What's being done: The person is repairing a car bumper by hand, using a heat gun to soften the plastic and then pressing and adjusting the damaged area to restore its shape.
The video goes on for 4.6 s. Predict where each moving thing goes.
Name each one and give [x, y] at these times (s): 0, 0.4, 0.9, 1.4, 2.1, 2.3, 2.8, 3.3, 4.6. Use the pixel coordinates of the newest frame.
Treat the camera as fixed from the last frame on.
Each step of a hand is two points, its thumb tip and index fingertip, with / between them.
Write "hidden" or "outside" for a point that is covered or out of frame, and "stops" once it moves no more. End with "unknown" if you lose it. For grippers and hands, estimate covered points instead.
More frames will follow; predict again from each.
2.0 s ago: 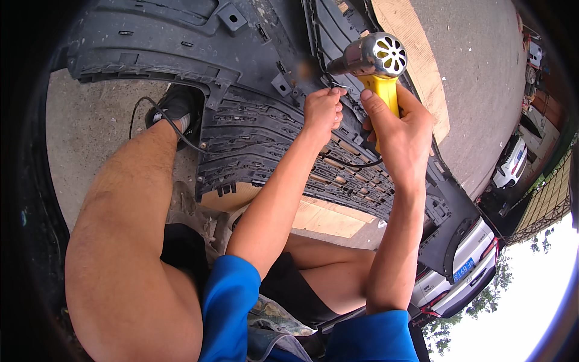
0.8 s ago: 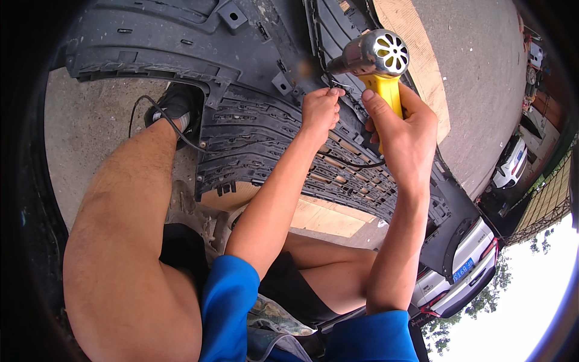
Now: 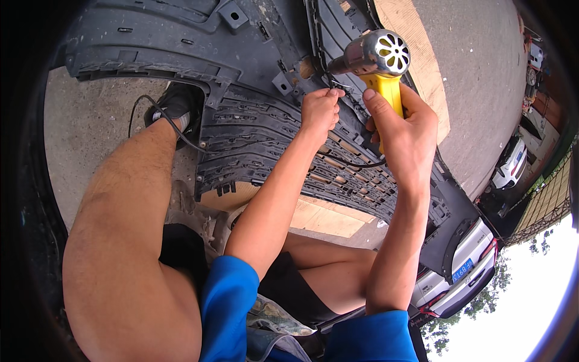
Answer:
yellow-handled metal heat gun: [377, 67] [378, 67] [378, 66] [379, 67] [381, 66] [383, 66] [385, 65] [397, 68] [328, 237]
right hand: [369, 94]/[376, 92] [371, 95]/[376, 93] [371, 94]/[375, 92] [371, 94]/[375, 94] [372, 92]/[377, 95] [373, 91]/[376, 95] [376, 90]/[379, 96] [392, 91]/[389, 98] [325, 245]/[321, 240]

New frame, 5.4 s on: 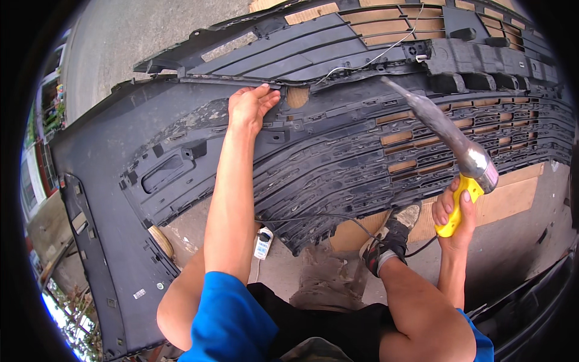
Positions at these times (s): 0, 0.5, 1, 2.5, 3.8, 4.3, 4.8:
yellow-handled metal heat gun: [467, 165] [344, 168] [313, 173] [477, 193] [477, 202] [473, 196] [459, 188]
left hand: [264, 84]/[262, 88] [212, 79]/[209, 75] [196, 198]/[205, 197] [266, 88]/[266, 89] [267, 84]/[268, 86] [256, 84]/[256, 84] [259, 84]/[255, 85]
right hand: [468, 193]/[455, 186] [342, 197]/[360, 164] [327, 197]/[335, 168] [477, 220]/[467, 208] [477, 231]/[466, 221] [472, 226]/[461, 215] [459, 222]/[448, 207]

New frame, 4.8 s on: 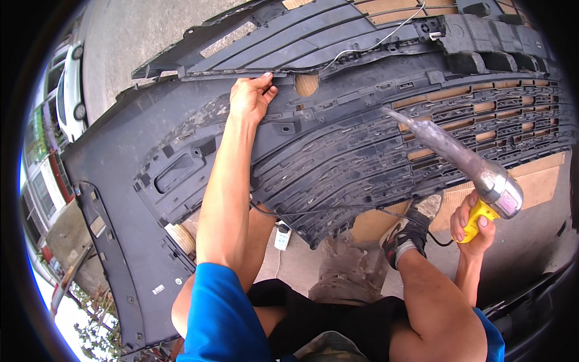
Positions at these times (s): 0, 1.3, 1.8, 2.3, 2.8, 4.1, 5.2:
yellow-handled metal heat gun: [483, 181] [334, 157] [334, 158] [334, 156] [329, 160] [351, 174] [319, 162]
right hand: [483, 219]/[471, 201] [358, 178]/[361, 151] [356, 177]/[360, 151] [355, 176]/[360, 151] [352, 181]/[357, 153] [382, 194]/[375, 170] [352, 182]/[348, 164]

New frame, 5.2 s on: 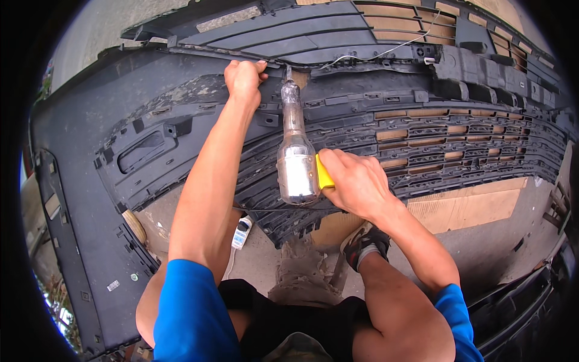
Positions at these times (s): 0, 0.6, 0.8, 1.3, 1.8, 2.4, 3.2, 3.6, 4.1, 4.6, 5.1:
yellow-handled metal heat gun: [299, 158] [301, 160] [302, 159] [305, 159] [299, 158] [294, 153] [404, 153] [364, 56] [350, 53] stops
right hand: [329, 182]/[329, 163] [328, 184]/[332, 165] [329, 184]/[333, 165] [332, 184]/[335, 166] [327, 184]/[332, 163] [323, 178]/[326, 157] [392, 185]/[406, 155] [376, 89]/[382, 89] [364, 78]/[377, 91] [364, 77]/[376, 85] [361, 79]/[372, 85]

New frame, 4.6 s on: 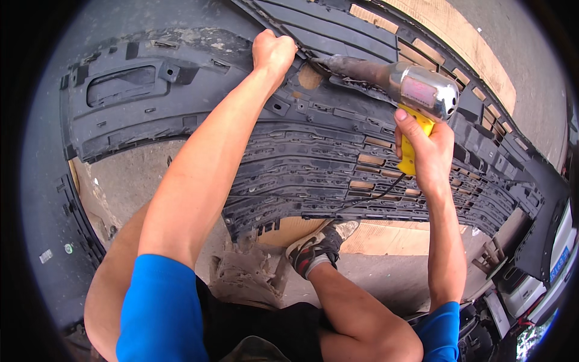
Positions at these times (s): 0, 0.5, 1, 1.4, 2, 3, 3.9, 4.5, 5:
yellow-handled metal heat gun: [410, 92] [407, 91] [453, 242] [392, 272] [388, 251] stops
right hand: [399, 111]/[397, 120] [394, 111]/[394, 118] [450, 253]/[442, 250] [385, 261]/[383, 268] [416, 212]/[422, 212] [326, 76]/[354, 37] [325, 72]/[351, 37] stops

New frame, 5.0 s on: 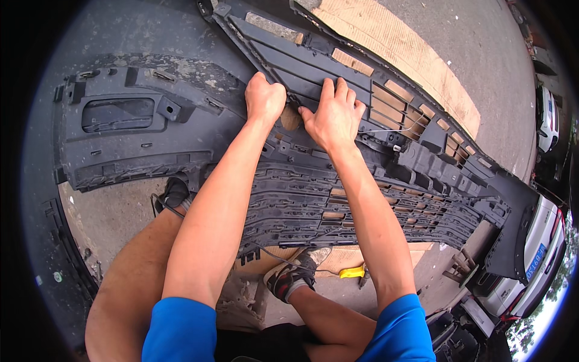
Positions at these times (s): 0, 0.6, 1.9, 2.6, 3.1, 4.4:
right hand: [307, 110]/[333, 81] [307, 110]/[332, 85] [426, 119]/[422, 106] [329, 114]/[338, 104] [304, 124]/[329, 110] [314, 144]/[312, 133]

